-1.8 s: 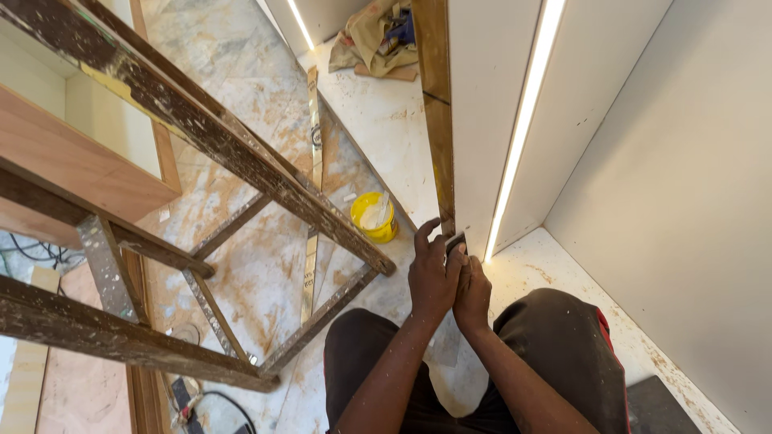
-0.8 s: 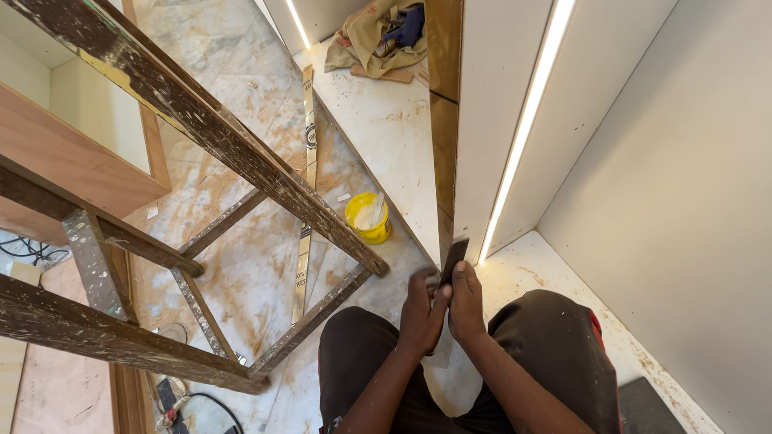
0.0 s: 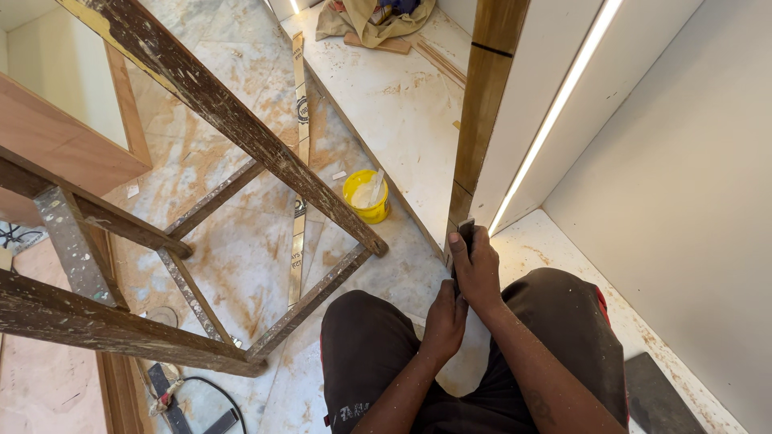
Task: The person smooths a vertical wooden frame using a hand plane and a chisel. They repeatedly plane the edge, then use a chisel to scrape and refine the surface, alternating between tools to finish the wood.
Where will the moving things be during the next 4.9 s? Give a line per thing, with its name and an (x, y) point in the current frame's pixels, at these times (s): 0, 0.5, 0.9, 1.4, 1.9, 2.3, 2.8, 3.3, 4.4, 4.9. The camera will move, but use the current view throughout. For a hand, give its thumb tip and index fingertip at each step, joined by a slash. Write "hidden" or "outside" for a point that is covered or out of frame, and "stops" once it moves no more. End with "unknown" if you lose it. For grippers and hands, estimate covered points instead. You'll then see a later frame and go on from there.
left hand: (464, 293)/(461, 290) (467, 292)/(466, 285) (468, 298)/(467, 288) (466, 284)/(465, 271) (469, 285)/(468, 271) (469, 286)/(467, 273) (468, 286)/(463, 264) (467, 285)/(467, 275) (463, 287)/(465, 281) (462, 290)/(463, 284)

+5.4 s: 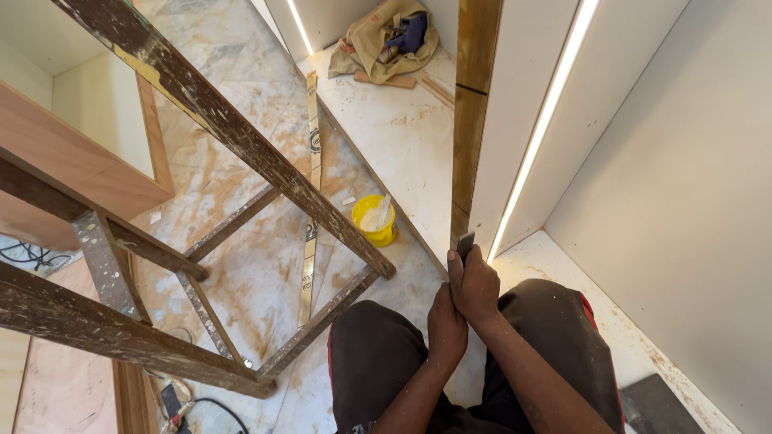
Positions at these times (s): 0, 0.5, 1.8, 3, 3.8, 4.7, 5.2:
wide chisel with wooden handle: (462, 256) (464, 258) (497, 339) (481, 298) (465, 305) (471, 361) (474, 357)
left hand: (459, 300)/(462, 294) (457, 301)/(459, 296) (481, 296)/(468, 280) (502, 250)/(449, 205) (479, 259)/(456, 219) (480, 277)/(459, 262) (473, 272)/(458, 260)
right hand: (451, 255)/(466, 267) (451, 255)/(465, 266) (507, 284)/(483, 290) (462, 311)/(464, 321) (451, 325)/(454, 305) (466, 341)/(461, 347) (468, 340)/(463, 344)

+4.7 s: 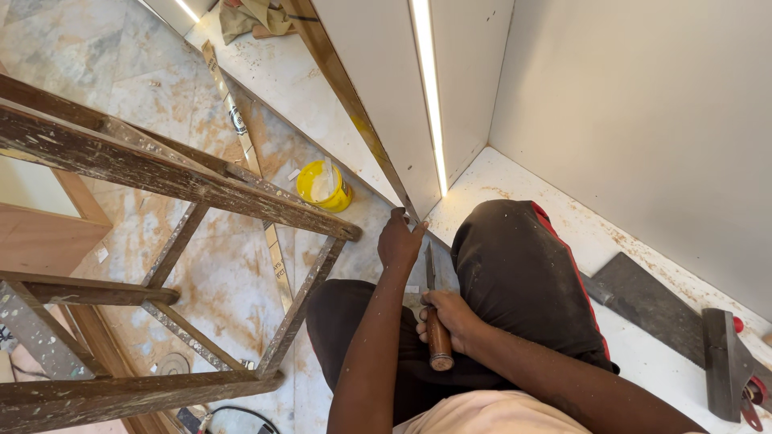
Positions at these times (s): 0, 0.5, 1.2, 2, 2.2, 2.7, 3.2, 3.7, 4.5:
wide chisel with wooden handle: (434, 313) (436, 308) (417, 291) (385, 254) (389, 251) (398, 266) (396, 267) (398, 262) (392, 258)
left hand: (426, 224)/(402, 214) (421, 220)/(402, 212) (416, 287)/(409, 263) (410, 263)/(398, 248) (411, 256)/(401, 242) (422, 269)/(415, 256) (426, 274)/(414, 262) (426, 266)/(415, 253) (411, 258)/(402, 246)
right hand: (424, 296)/(422, 303) (425, 294)/(423, 299) (407, 268)/(397, 275) (402, 230)/(376, 236) (400, 226)/(379, 230) (405, 236)/(390, 244) (409, 237)/(391, 245) (409, 229)/(390, 238) (400, 229)/(384, 235)

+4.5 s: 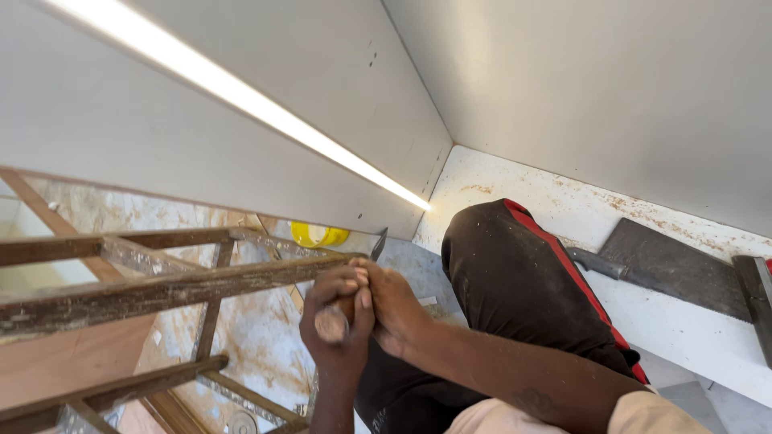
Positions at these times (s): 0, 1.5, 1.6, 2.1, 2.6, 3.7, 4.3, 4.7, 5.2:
wide chisel with wooden handle: (352, 293) (350, 303) (352, 300) (352, 296) (360, 293) (389, 270) (431, 328) (403, 282) (382, 270)
left hand: (364, 290)/(347, 285) (370, 301)/(350, 298) (371, 299)/(352, 296) (365, 292)/(348, 289) (378, 296)/(361, 292) (403, 272)/(391, 263) (433, 384)/(423, 340) (289, 234)/(220, 225) (206, 243)/(142, 236)
right hand: (359, 257)/(345, 268) (365, 262)/(349, 277) (360, 260)/(348, 273) (363, 259)/(347, 270) (374, 254)/(357, 266) (395, 251)/(385, 259) (423, 285)/(415, 291) (389, 295)/(387, 262) (366, 285)/(376, 252)

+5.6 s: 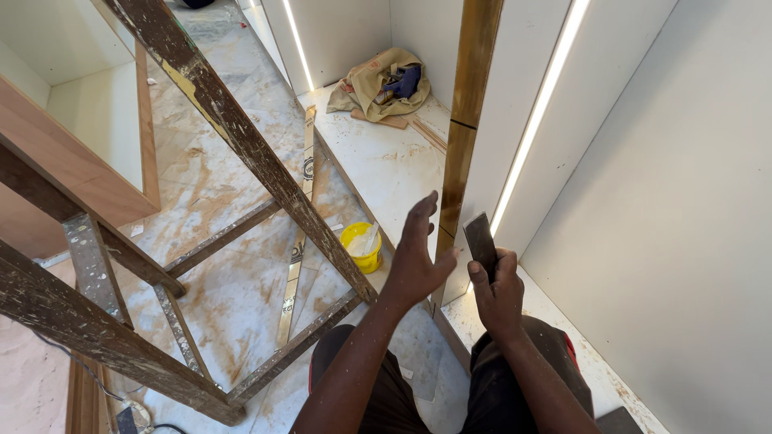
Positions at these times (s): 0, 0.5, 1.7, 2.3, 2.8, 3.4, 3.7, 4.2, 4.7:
wide chisel with wooden handle: (486, 259) (491, 241) (488, 242) (578, 283) outside outside outside outside outside
left hand: (459, 251)/(431, 194) (476, 231)/(425, 198) (476, 231)/(429, 201) (479, 251)/(437, 217) (485, 254)/(459, 215) (493, 251)/(469, 217) (500, 257)/(471, 220) (502, 248)/(467, 213) (500, 255)/(472, 221)
right hand: (473, 263)/(489, 258) (475, 252)/(498, 238) (472, 253)/(493, 236) (549, 294)/(572, 285) outside outside outside outside outside

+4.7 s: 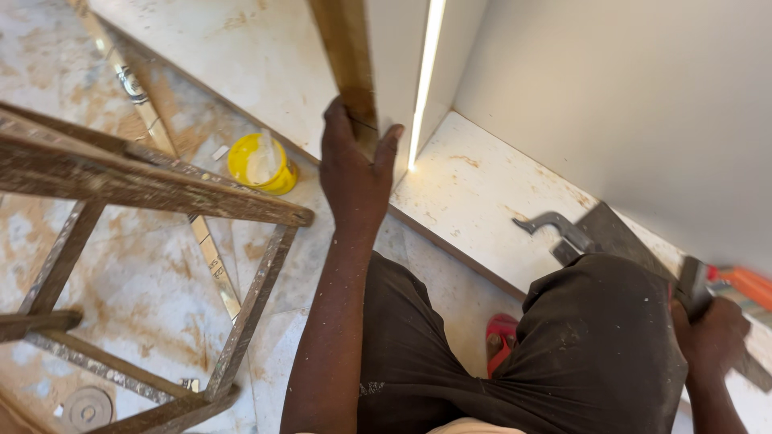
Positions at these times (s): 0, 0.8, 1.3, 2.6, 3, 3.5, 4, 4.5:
metal hand plane with red knob: (697, 295) (498, 190) (385, 221) (392, 177) (409, 161) (420, 162) (420, 156) (435, 114)
left hand: (401, 127)/(343, 94) (378, 192)/(327, 135) (425, 240)/(412, 216) (382, 178)/(339, 150) (376, 174)/(342, 151) (416, 184)/(368, 152) (404, 168)/(370, 146) (403, 142)/(373, 123)
right hand: (672, 301)/(704, 318) (523, 172)/(556, 118) (454, 190)/(436, 143) (381, 187)/(394, 160) (377, 196)/(397, 165) (376, 204)/(398, 179) (376, 201)/(400, 174) (378, 187)/(406, 149)

